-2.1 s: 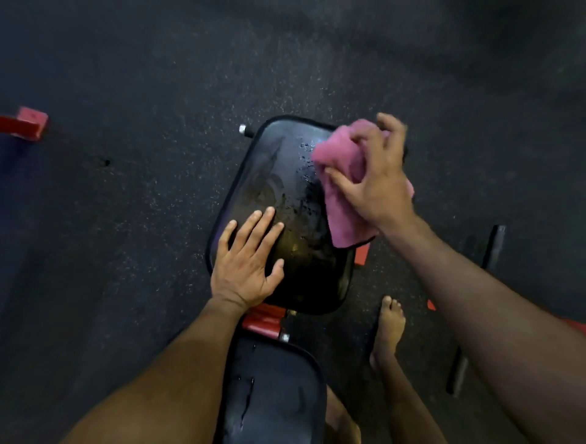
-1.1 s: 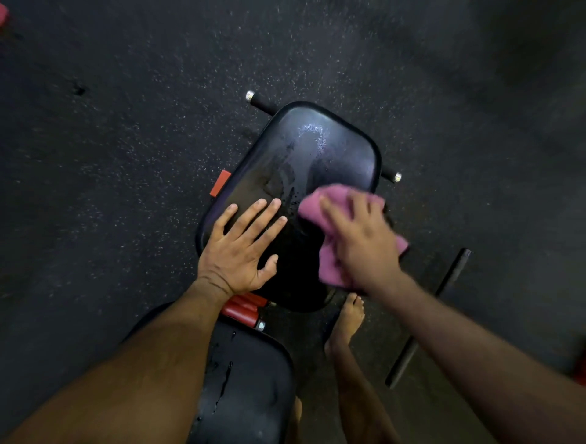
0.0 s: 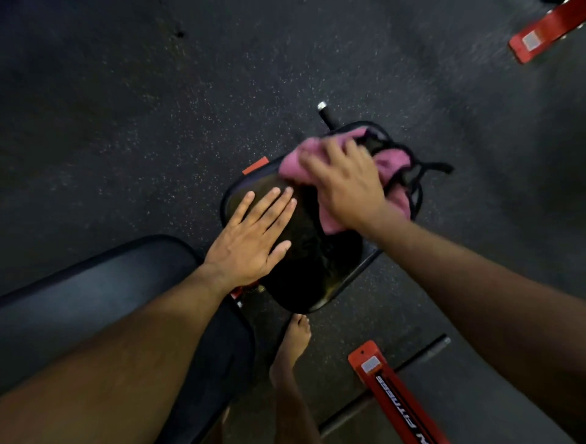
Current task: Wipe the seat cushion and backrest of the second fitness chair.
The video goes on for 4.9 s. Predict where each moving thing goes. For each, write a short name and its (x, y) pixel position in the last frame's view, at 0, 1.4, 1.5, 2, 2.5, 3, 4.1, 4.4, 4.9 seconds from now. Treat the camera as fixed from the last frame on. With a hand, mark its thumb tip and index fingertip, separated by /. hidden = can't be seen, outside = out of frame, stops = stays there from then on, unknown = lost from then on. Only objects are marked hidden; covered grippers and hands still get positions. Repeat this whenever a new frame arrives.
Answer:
pink cleaning cloth with black trim: (346, 179) (303, 261) (292, 244) (299, 268) (326, 257) (263, 235) (362, 425) hidden hidden
left hand: (285, 238)/(288, 197) (183, 386)/(163, 322) (184, 383)/(166, 320) (182, 377)/(167, 316) (184, 380)/(169, 312) (183, 380)/(168, 311) outside/(102, 371) unknown
right hand: (324, 179)/(314, 156) (283, 268)/(266, 240) (279, 263)/(261, 234) (284, 279)/(265, 251) (306, 244)/(302, 209) (244, 247)/(231, 238) (317, 370)/(269, 314) unknown

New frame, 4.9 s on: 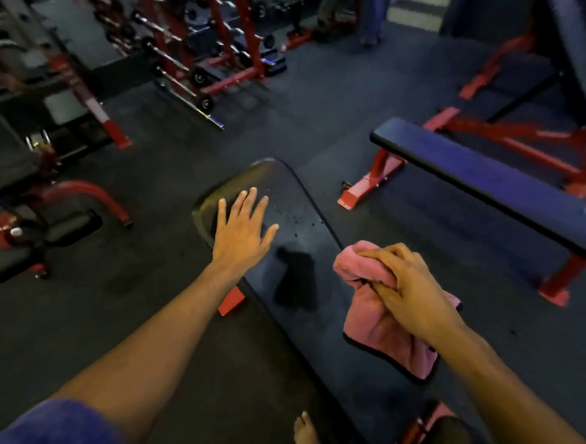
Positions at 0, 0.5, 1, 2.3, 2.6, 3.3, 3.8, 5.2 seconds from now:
pink cleaning cloth with black trim: (385, 307) (345, 225) (305, 183) (327, 228) (284, 175) (286, 156) (210, 196) (219, 205)
left hand: (273, 228)/(259, 203) (267, 233)/(247, 204) (268, 232)/(248, 204) (273, 232)/(250, 209) (273, 231)/(251, 208) (283, 249)/(260, 228) (281, 250)/(261, 228) (314, 286)/(291, 266)
right hand: (375, 277)/(358, 248) (346, 204)/(326, 181) (297, 169)/(284, 155) (321, 214)/(312, 208) (276, 159)/(267, 151) (272, 154)/(258, 155) (191, 214)/(187, 206) (206, 236)/(199, 231)

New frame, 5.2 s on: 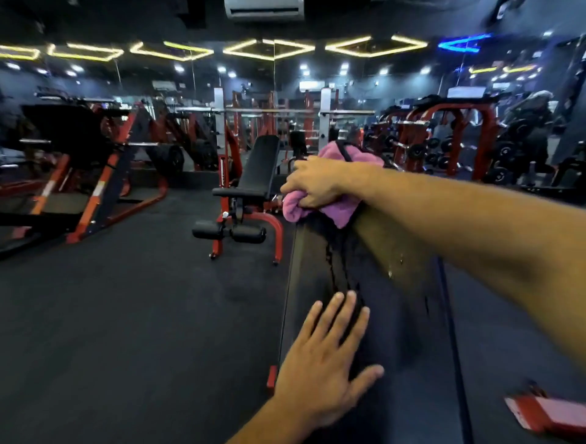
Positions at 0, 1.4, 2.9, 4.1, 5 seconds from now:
pink cleaning cloth with black trim: (331, 188) (339, 196) (416, 229) (377, 224) (471, 314)
left hand: (372, 358)/(359, 305) (367, 368)/(359, 315) (352, 337)/(353, 298) (342, 387)/(338, 338) (369, 428)/(360, 368)
right hand: (301, 204)/(300, 201) (327, 199)/(326, 177) (403, 222)/(400, 200) (343, 229)/(339, 204) (477, 303)/(473, 272)

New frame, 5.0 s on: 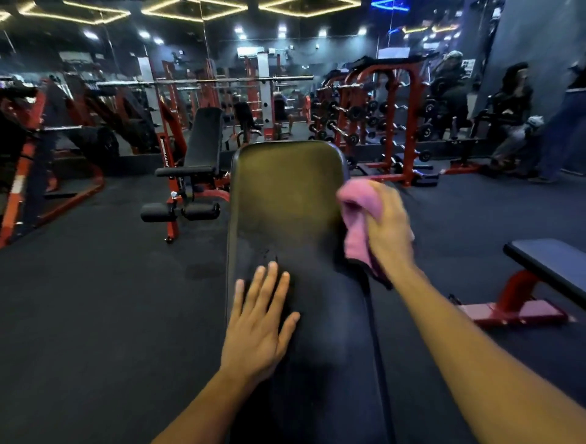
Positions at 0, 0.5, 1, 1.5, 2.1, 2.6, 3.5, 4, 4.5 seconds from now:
pink cleaning cloth with black trim: (363, 224) (357, 251) (350, 242) (355, 271) (341, 259) (336, 327) (271, 234) (271, 270) (265, 259)
left hand: (299, 318)/(290, 281) (320, 340)/(307, 298) (320, 341)/(306, 299) (321, 343)/(308, 299) (288, 363)/(272, 319) (289, 363)/(270, 319) (292, 433)/(273, 378) stops
right hand: (367, 215)/(363, 193) (351, 233)/(357, 218) (348, 223)/(356, 212) (351, 247)/(359, 237) (319, 258)/(306, 232) (305, 308)/(306, 277) (240, 241)/(234, 211) (242, 280)/(227, 256) (228, 273)/(220, 248)

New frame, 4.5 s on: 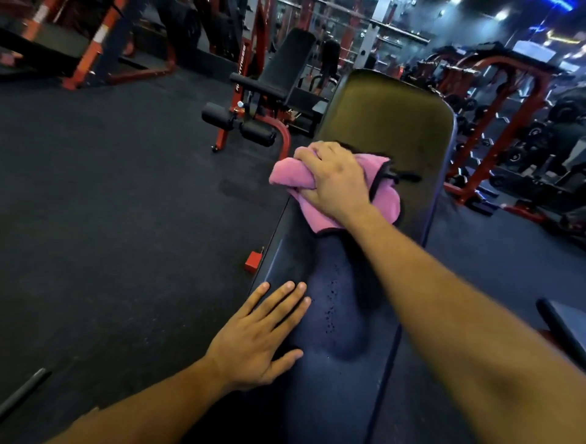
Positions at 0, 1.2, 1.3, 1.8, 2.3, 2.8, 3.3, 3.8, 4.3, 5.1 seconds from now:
pink cleaning cloth with black trim: (337, 189) (375, 399) (378, 375) (376, 424) (384, 385) outside outside outside outside (397, 307)
left hand: (299, 346)/(303, 295) (328, 392)/(340, 343) (326, 389)/(339, 342) (329, 389)/(341, 342) (329, 388)/(341, 341) (305, 441)/(313, 387) outside/(313, 388) outside/(311, 387) outside/(312, 392) (304, 346)/(313, 299)
right hand: (297, 186)/(299, 160) (384, 365)/(394, 353) (396, 326)/(403, 318) (383, 389)/(388, 365) (389, 355)/(394, 333) (358, 437)/(366, 422) outside (365, 422)/(379, 401) outside (395, 254)/(391, 224)

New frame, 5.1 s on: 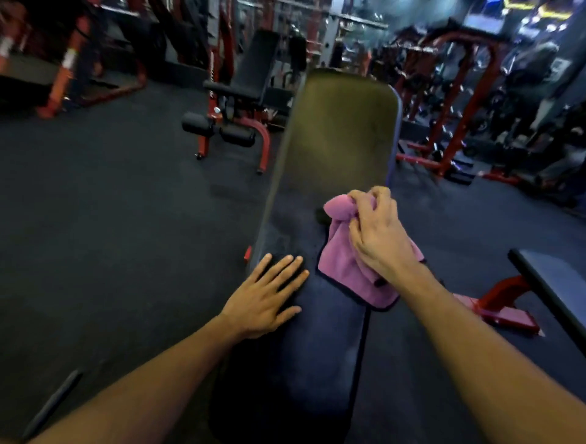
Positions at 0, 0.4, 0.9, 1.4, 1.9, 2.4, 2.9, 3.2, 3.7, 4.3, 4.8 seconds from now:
pink cleaning cloth with black trim: (364, 252) (330, 94) (290, 146) (284, 162) (279, 202) (271, 209) (260, 252) (310, 220) (304, 273) (308, 222) (365, 290)
left hand: (299, 296)/(302, 260) (319, 231)/(322, 197) (303, 269)/(303, 237) (303, 268)/(303, 237) (291, 335)/(286, 294) (289, 335)/(286, 296) (288, 337)/(287, 298) (281, 327)/(276, 290) (272, 330)/(266, 297) (272, 330)/(265, 296) (284, 341)/(280, 305)
right hand: (358, 211)/(352, 189) (302, 87)/(289, 72) (260, 183)/(264, 168) (248, 202)/(253, 189) (246, 244)/(248, 229) (235, 236)/(243, 221) (225, 280)/(227, 262) (277, 215)/(286, 193) (279, 260)/(270, 252) (282, 214)/(277, 197) (345, 251)/(345, 237)

